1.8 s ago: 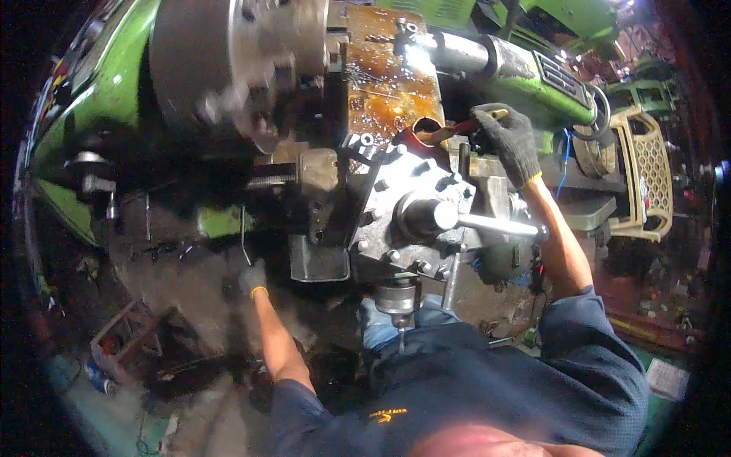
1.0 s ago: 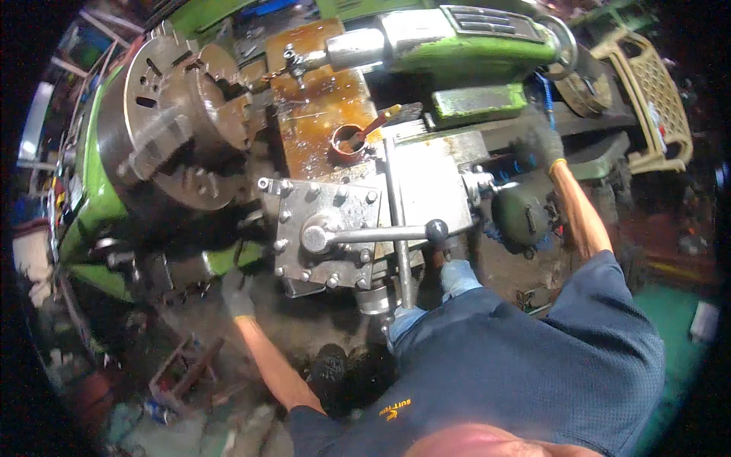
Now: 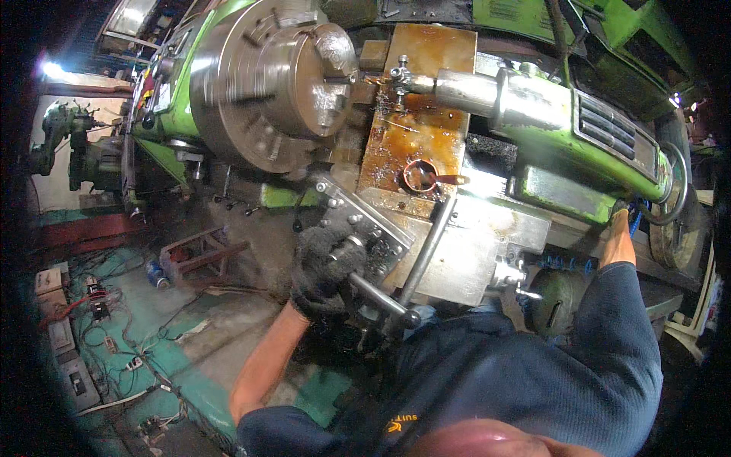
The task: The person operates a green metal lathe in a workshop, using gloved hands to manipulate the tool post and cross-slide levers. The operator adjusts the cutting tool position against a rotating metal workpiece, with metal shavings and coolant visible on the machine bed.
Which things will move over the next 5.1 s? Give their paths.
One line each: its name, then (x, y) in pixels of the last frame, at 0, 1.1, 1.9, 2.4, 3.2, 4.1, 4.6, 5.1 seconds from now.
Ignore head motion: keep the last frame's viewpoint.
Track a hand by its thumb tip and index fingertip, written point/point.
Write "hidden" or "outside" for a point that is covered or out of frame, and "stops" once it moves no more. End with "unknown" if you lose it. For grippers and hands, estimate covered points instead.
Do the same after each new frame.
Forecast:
metal gear selector lever: hidden hidden hidden hidden hidden (133, 104) (133, 104) (151, 83)
right hand: (613, 201)/(613, 202) (611, 207)/(614, 206) (609, 208)/(613, 207) (607, 207)/(612, 204) (578, 256)/(583, 241) (452, 293)/(463, 255) (458, 257)/(471, 249) (454, 255)/(468, 248)

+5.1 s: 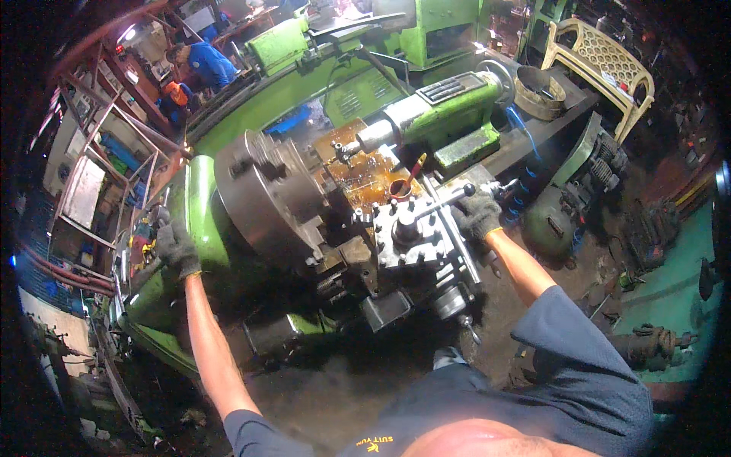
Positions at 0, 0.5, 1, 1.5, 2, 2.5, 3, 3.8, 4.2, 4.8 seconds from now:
left hand: (177, 221)/(177, 228) (177, 221)/(177, 218) (176, 221)/(176, 220) (174, 220)/(174, 217) (169, 223)/(167, 223) (175, 222)/(175, 220) (175, 222)/(173, 217) (177, 213)/(174, 208) (178, 215)/(174, 212) (177, 218)/(179, 222)

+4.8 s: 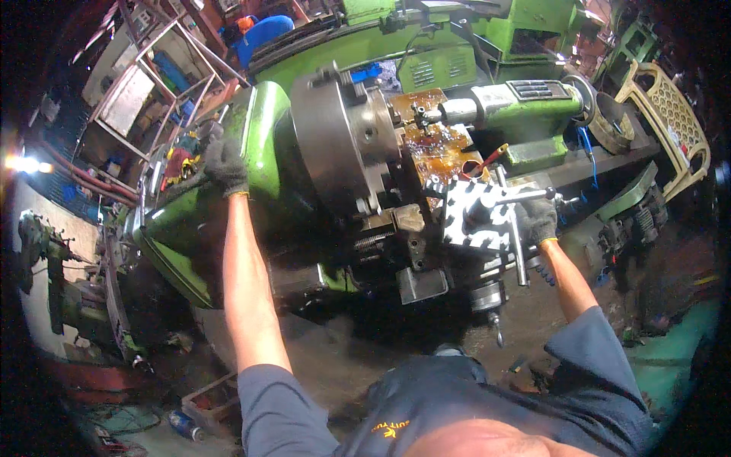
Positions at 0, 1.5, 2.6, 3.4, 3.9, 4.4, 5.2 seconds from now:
left hand: (228, 140)/(229, 145) (218, 141)/(221, 141) (224, 139)/(227, 141) (223, 144)/(227, 148) (219, 150)/(223, 149) (218, 148)/(219, 146) (345, 308)/(351, 305)

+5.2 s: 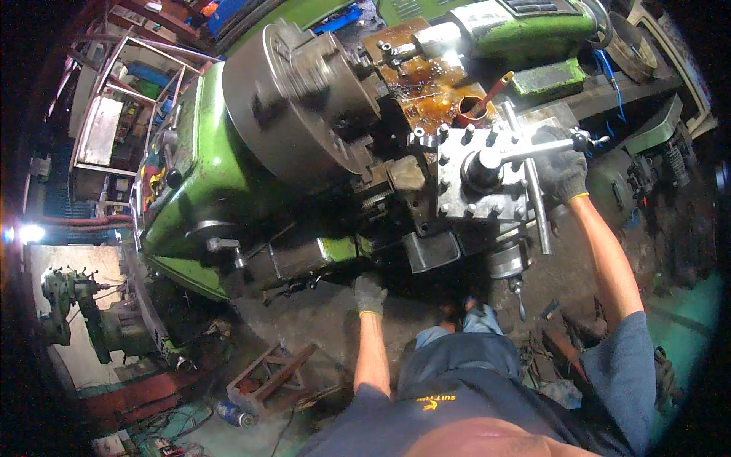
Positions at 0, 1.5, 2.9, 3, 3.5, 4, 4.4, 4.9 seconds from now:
thin bent metal control lever: (359, 254) (356, 242) (349, 247) (347, 249) (354, 249) (366, 256) (365, 255) (443, 280)
left hand: (356, 277)/(364, 271) (371, 242)/(372, 248) (356, 265)/(354, 269) (356, 262)/(353, 270) (364, 267)/(363, 272) (386, 272)/(378, 274) (383, 279)/(371, 274) (396, 220)/(385, 214)

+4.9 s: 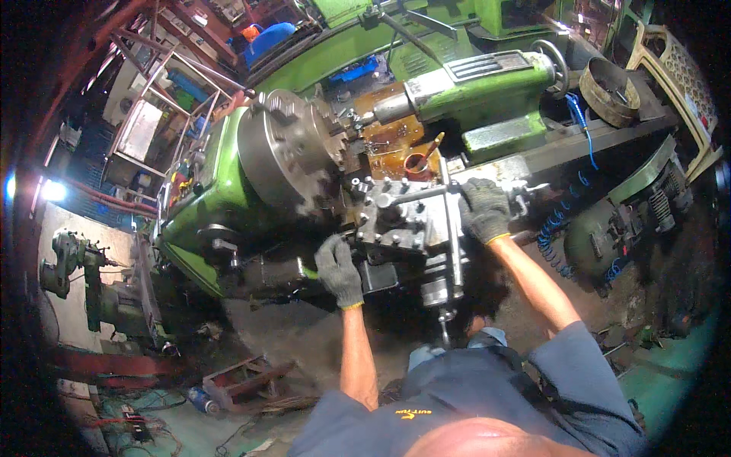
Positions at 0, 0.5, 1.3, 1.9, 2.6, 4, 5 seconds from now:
left hand: (342, 244)/(335, 239) (401, 190)/(401, 186) (397, 186)/(395, 188) (394, 185)/(390, 188) (401, 183)/(399, 183) (399, 183)/(401, 185) (394, 180)/(392, 184)

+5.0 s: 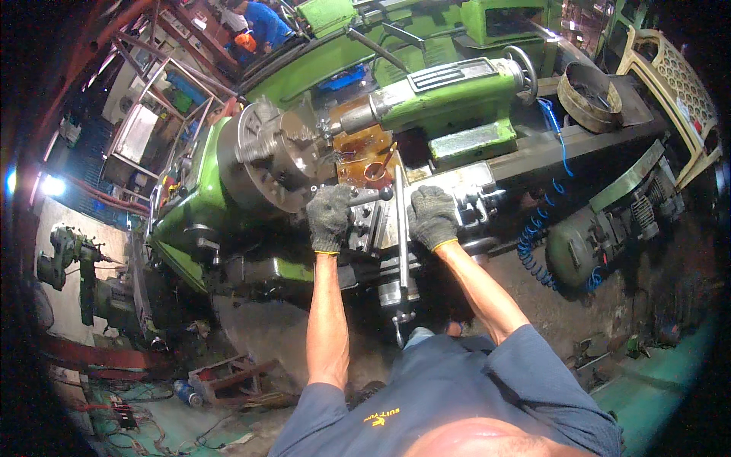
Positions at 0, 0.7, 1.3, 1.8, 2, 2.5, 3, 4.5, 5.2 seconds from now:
left hand: (345, 187)/(345, 190) (343, 186)/(344, 193) (344, 188)/(350, 188) (360, 182)/(356, 196) (366, 184)/(362, 194) (365, 184)/(364, 194) (361, 188)/(362, 197) (400, 193)/(403, 183) (411, 215)/(411, 190)
right hand: (411, 207)/(418, 202) (412, 208)/(419, 201) (412, 208)/(420, 202) (416, 206)/(422, 199) (422, 207)/(427, 197) (425, 205)/(428, 195) (424, 208)/(429, 199) (529, 66)/(536, 66) (535, 60)/(542, 56)

